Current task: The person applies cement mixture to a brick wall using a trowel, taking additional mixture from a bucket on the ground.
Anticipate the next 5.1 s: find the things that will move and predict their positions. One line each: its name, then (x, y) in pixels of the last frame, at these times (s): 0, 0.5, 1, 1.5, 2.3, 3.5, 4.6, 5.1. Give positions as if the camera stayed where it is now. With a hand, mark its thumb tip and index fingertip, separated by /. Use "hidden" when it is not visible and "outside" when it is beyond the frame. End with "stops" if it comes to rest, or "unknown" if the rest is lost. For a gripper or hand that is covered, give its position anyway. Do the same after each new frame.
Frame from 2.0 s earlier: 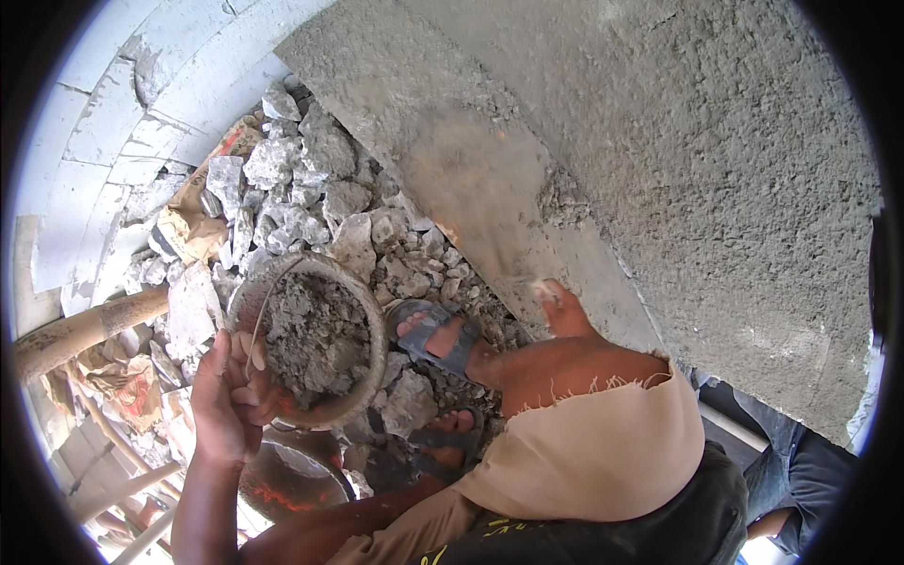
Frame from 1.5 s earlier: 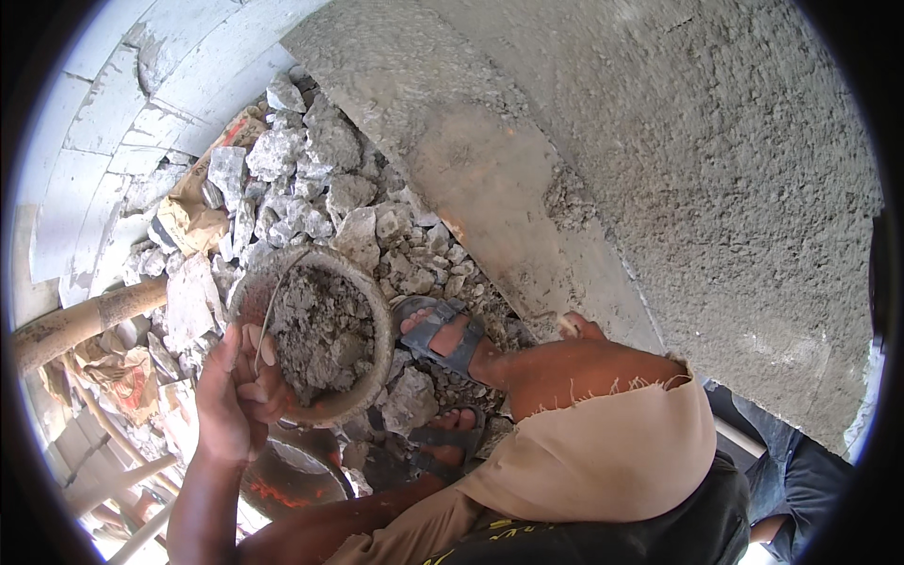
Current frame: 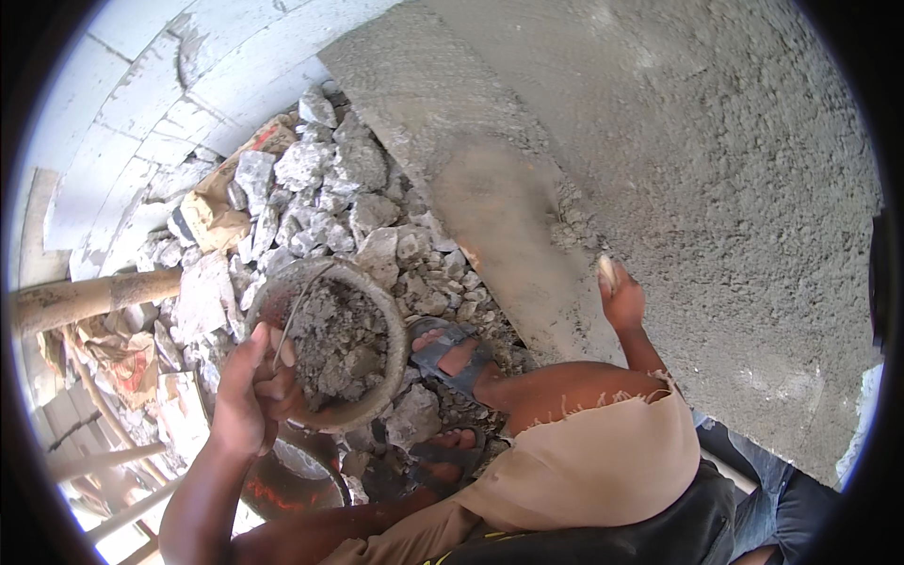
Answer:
mortar-filled bucket with wire handle: (328, 345) (289, 371) (310, 355) (332, 342) (342, 341) (334, 344) hidden (348, 340)
wooden-handled trowel: (595, 249) (412, 305) (485, 259) (590, 252) (584, 283) (486, 250) (596, 294) (610, 290)
left hand: (247, 323)/(281, 358) (236, 309)/(276, 356) (224, 316)/(265, 359) stops
right hand: (600, 275)/(613, 262) (492, 311)/(476, 274) (518, 287)/(521, 258) (592, 271)/(597, 270) (595, 313)/(604, 305) (552, 283)/(557, 258) (602, 322)/(609, 322) (620, 316)/(629, 308)

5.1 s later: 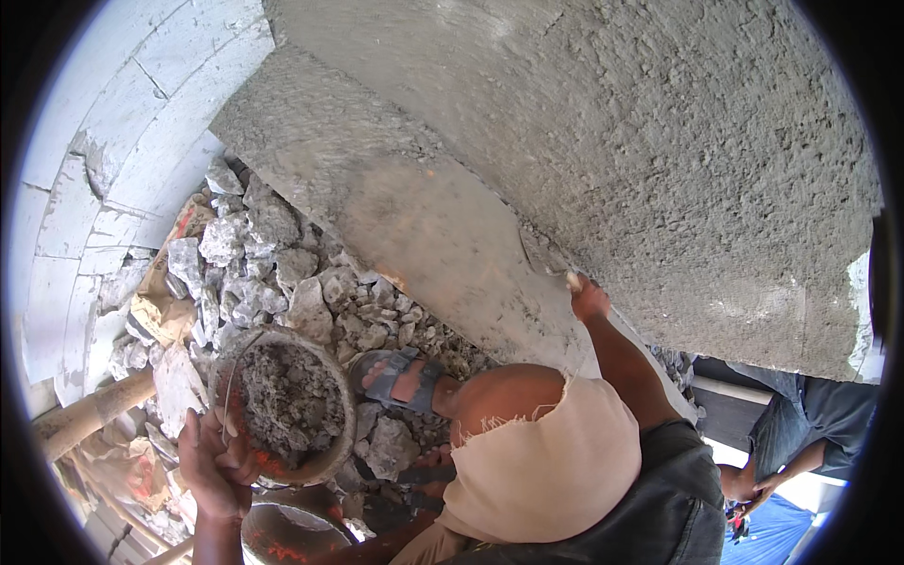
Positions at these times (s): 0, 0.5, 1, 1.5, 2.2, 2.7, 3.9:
mortar-filled bucket with wire handle: (282, 403) (281, 406) (283, 405) (292, 402) (284, 408) (267, 412) (221, 331)
wooden-handled trowel: (551, 264) (533, 246) (543, 241) (375, 290) (361, 257) (340, 242) (361, 232)
left hand: (180, 407)/(225, 430) (184, 416)/(227, 439) (185, 419)/(227, 441) (179, 414)/(226, 438) (179, 461)/(233, 455) (154, 461)/(202, 445) (134, 332)/(169, 360)
right hand: (569, 286)/(576, 275) (548, 268)/(562, 257) (564, 273)/(575, 260) (457, 288)/(449, 262) (390, 258)/(396, 238) (364, 241)/(376, 228) (386, 236)/(397, 221)

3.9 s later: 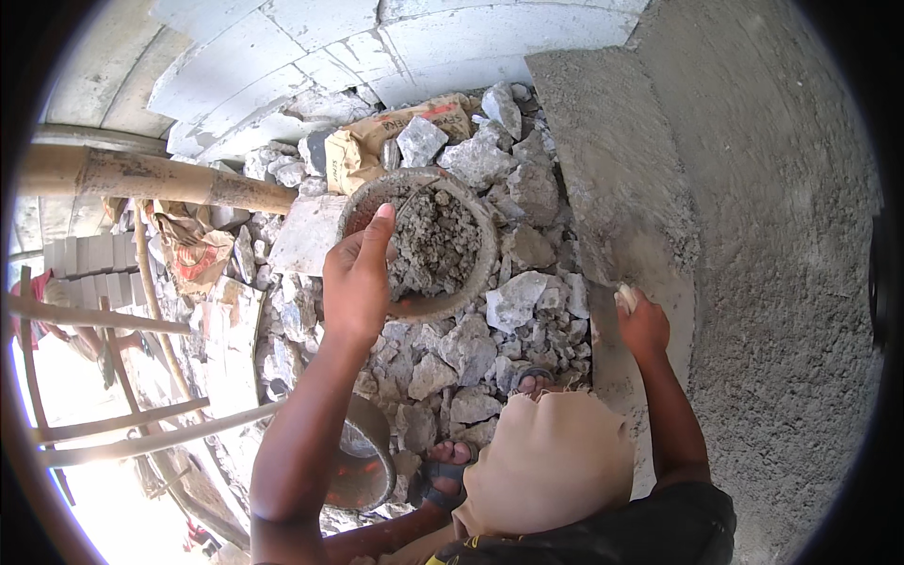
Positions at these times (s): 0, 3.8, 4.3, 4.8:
mortar-filled bucket with wire handle: (420, 243) (413, 225) stops
wooden-handled trowel: (605, 277) (583, 236) (613, 176) (633, 216)
right hand: (622, 300)/(634, 293) (610, 257)/(622, 240) (622, 192)/(635, 188) (659, 238)/(657, 246)

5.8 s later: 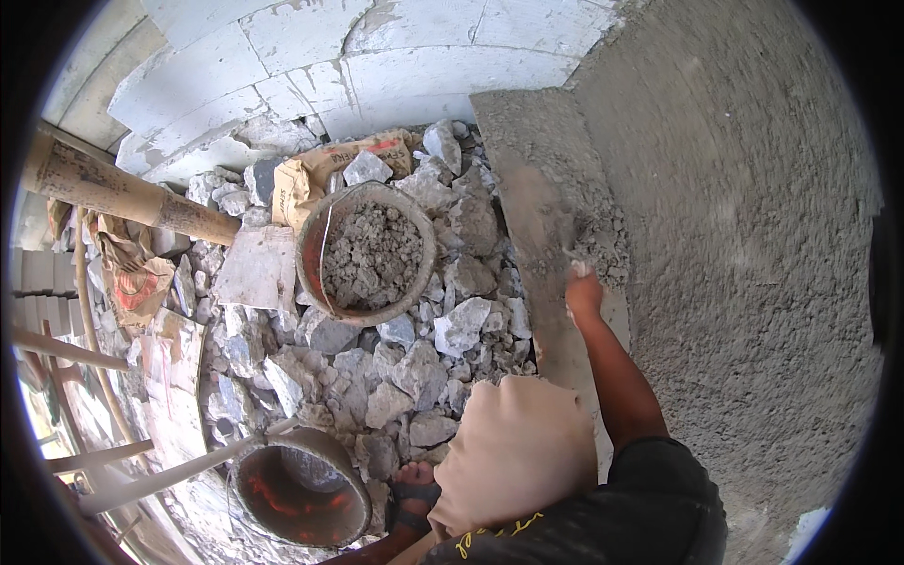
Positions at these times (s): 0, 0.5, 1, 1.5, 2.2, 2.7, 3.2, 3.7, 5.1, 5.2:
wooden-handled trowel: (571, 249) (563, 240) (607, 288) (569, 259) (614, 260) (576, 247) (552, 241) (470, 158) (581, 64) (579, 118)
left hand: (441, 475)/(419, 467) (439, 476)/(419, 469) (440, 474)/(423, 466) (437, 475)/(422, 468) (440, 473)/(429, 467) (436, 474)/(427, 468) (140, 481)/(98, 474) unknown
right hand: (573, 266)/(580, 270) (561, 257)/(569, 262) (608, 302)/(617, 301) (574, 276)/(585, 274) (616, 272)/(621, 276) (577, 271)/(567, 284) (560, 249)/(545, 267) (474, 208)/(479, 194) (580, 110)/(576, 111) (577, 139)/(573, 144)

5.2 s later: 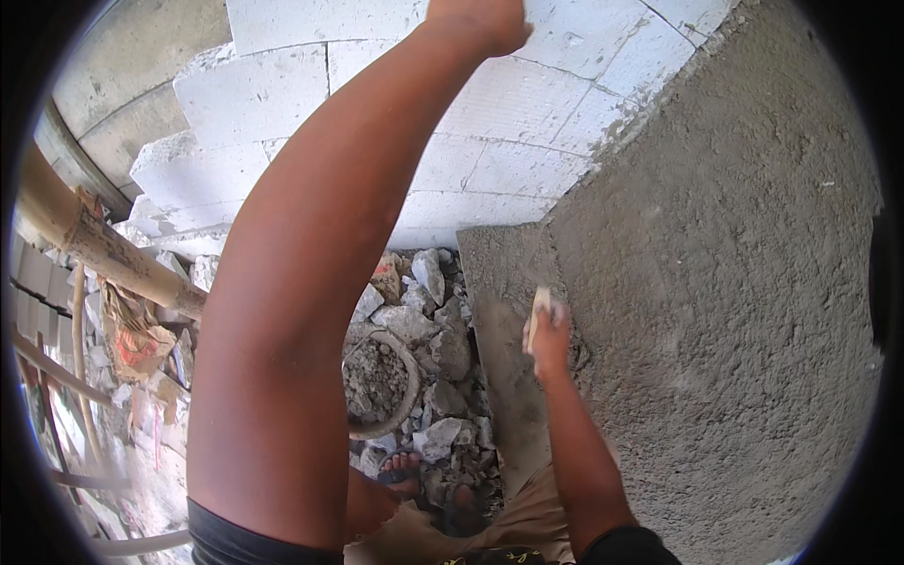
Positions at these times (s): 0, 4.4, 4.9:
wooden-handled trowel: (541, 282) (534, 281) (500, 264)
right hand: (537, 303)/(534, 305) (535, 291)/(542, 300) (505, 275)/(504, 279)

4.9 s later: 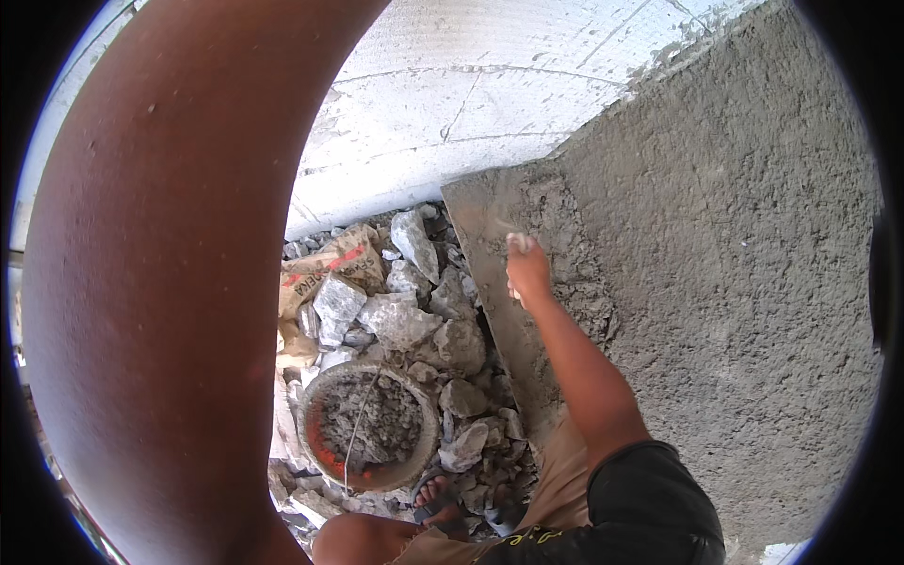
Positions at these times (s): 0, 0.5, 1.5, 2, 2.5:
wooden-handled trowel: (508, 227) (523, 214) (560, 248) (524, 294) (567, 326)
right hand: (517, 244)/(515, 246) (530, 235)/(537, 233) (556, 265)/(550, 270) (532, 313)/(540, 307) (566, 339)/(569, 340)

